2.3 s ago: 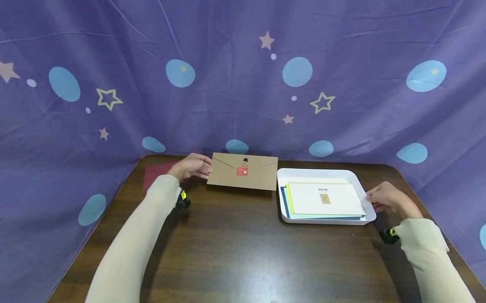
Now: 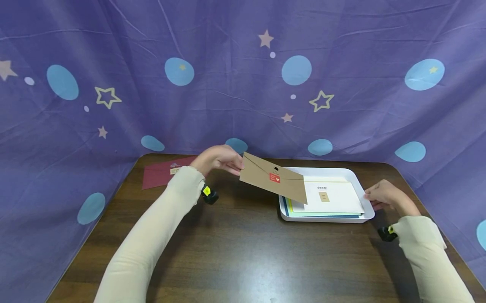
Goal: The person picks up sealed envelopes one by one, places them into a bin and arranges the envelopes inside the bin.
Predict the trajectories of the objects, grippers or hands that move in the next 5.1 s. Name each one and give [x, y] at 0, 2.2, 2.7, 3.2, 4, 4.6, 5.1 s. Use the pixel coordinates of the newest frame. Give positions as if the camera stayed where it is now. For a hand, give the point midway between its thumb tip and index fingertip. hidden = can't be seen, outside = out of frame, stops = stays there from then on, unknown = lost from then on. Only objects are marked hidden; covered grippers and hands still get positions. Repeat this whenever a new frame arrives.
brown envelope with red sticker: [273, 178] [304, 185] [311, 186] [316, 187] [319, 190] [324, 192] [324, 193]
left hand: [239, 167] [271, 179] [278, 181] [282, 182] stops

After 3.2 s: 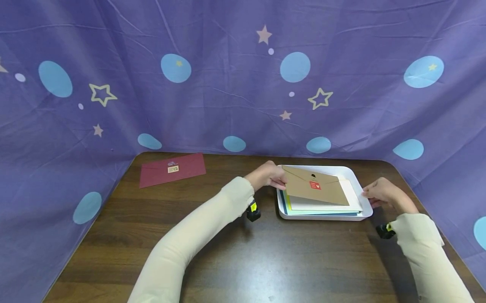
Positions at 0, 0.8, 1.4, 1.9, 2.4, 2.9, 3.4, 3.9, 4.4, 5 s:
brown envelope with red sticker: [314, 185] [318, 188] [322, 190] [322, 191] [320, 192] stops

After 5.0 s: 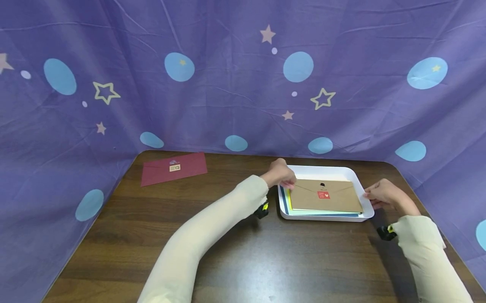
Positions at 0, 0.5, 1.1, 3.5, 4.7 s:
left hand: [286, 180] [272, 156] [230, 134] unknown

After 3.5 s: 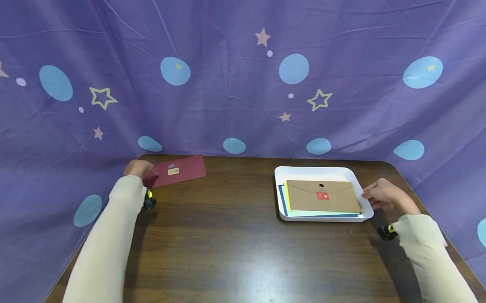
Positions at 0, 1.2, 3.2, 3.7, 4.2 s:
dark red envelope: [173, 171] [175, 171] [179, 172] [184, 173] [190, 172]

